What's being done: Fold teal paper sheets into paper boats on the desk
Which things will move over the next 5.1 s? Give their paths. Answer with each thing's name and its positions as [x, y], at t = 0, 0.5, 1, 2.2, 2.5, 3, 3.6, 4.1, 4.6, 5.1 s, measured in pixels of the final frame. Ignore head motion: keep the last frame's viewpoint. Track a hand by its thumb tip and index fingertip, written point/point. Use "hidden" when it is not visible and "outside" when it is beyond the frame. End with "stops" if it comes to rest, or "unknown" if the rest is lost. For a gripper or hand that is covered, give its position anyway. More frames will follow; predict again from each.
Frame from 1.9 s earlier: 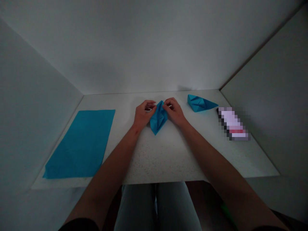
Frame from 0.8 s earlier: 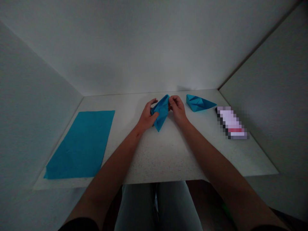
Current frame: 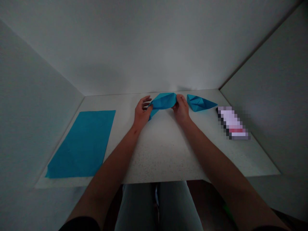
teal origami paper sheet: [163, 102] [163, 105] [159, 109] [159, 114] [159, 114] [159, 115] [155, 107] [151, 109] [150, 102] [159, 95]
left hand: [152, 104]/[150, 97] [156, 109]/[155, 99] [148, 102]/[146, 97] [150, 101]/[150, 102] [156, 106]/[154, 103] [153, 104]/[153, 103] [135, 98]/[137, 100] [128, 95]/[129, 99] [121, 93]/[122, 98] [144, 98]/[144, 100]
right hand: [177, 94]/[175, 99] [168, 102]/[171, 95] [167, 99]/[165, 96] [160, 108]/[161, 100] [160, 108]/[162, 96] [158, 111]/[160, 94] [165, 102]/[165, 102] [164, 104]/[166, 104] [172, 97]/[169, 97] [177, 94]/[174, 93]

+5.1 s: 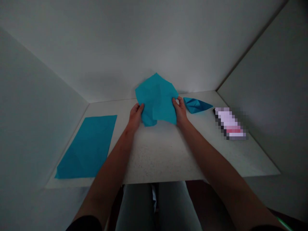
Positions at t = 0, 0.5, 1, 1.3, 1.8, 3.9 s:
teal origami paper sheet: [157, 99] [110, 116] [100, 133] [93, 146] stops
left hand: [142, 103]/[143, 105] [85, 128]/[83, 128] unknown
right hand: [173, 98]/[171, 97] [162, 104]/[164, 103] [161, 105]/[163, 105] [160, 106]/[161, 107] [159, 106]/[160, 107] [159, 109]/[159, 110]

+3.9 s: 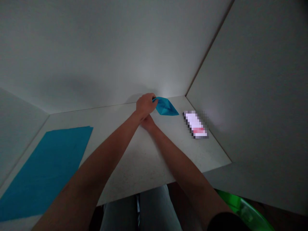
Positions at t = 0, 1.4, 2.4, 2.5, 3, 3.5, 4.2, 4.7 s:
teal origami paper sheet: [166, 107] [132, 129] [128, 129] [126, 128] [124, 125] [130, 119] [127, 123] [131, 119]
left hand: [156, 99]/[154, 101] [127, 119]/[125, 115] [124, 117]/[121, 117] [121, 116]/[120, 117] [108, 113]/[109, 115] [127, 120]/[124, 123] [110, 114]/[118, 114] [124, 120]/[120, 126]
right hand: [134, 116]/[134, 117] [130, 122]/[130, 116] [130, 124]/[128, 118] [131, 122]/[129, 116] [133, 122]/[130, 115] [136, 116]/[136, 109] [135, 116]/[135, 110] [131, 117]/[133, 113]

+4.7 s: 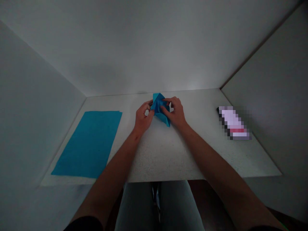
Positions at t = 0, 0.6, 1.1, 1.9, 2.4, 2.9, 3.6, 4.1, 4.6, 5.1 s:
teal origami paper sheet: [160, 108] [163, 109] [160, 104] [165, 108] [103, 112] [91, 135] [92, 133] [93, 140] stops
left hand: [154, 109]/[150, 114] [155, 108]/[151, 113] [141, 99]/[140, 104] [135, 98]/[133, 101] [69, 126]/[67, 129] [81, 167]/[67, 160] [96, 159]/[95, 152] [110, 162]/[109, 150] [117, 144]/[110, 131] [121, 143]/[114, 131]
right hand: [161, 106]/[162, 102] [167, 101]/[168, 103] unknown

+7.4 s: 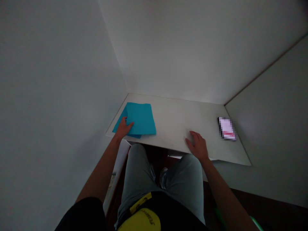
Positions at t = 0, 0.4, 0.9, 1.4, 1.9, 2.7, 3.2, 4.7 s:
teal origami paper sheet: [141, 119] [161, 130] [169, 135] [175, 133] [172, 132] [173, 138] stops
left hand: [132, 122]/[127, 116] [153, 134]/[147, 122] [160, 133]/[159, 135] [148, 133]/[148, 131] [170, 137]/[171, 128] [162, 150]/[164, 134] [164, 138]/[163, 132] [172, 137]/[175, 139]
right hand: [187, 139]/[189, 131] [188, 139]/[186, 131] [181, 147]/[180, 135] [186, 140]/[185, 144] [180, 137]/[179, 128] [181, 154]/[183, 137] [182, 141]/[182, 136] [180, 143]/[177, 135]

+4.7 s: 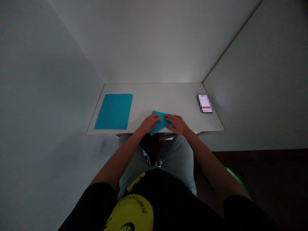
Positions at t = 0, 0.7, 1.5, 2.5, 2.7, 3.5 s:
left hand: [158, 122]/[161, 123] [152, 125]/[152, 124] [150, 123]/[152, 122] [160, 133]/[157, 119] [152, 133]/[155, 126] [149, 119]/[147, 113]
right hand: [166, 125]/[163, 119] [166, 126]/[166, 121] [167, 127]/[167, 120] [167, 132]/[167, 121] [172, 134]/[168, 127] [168, 119]/[167, 112]

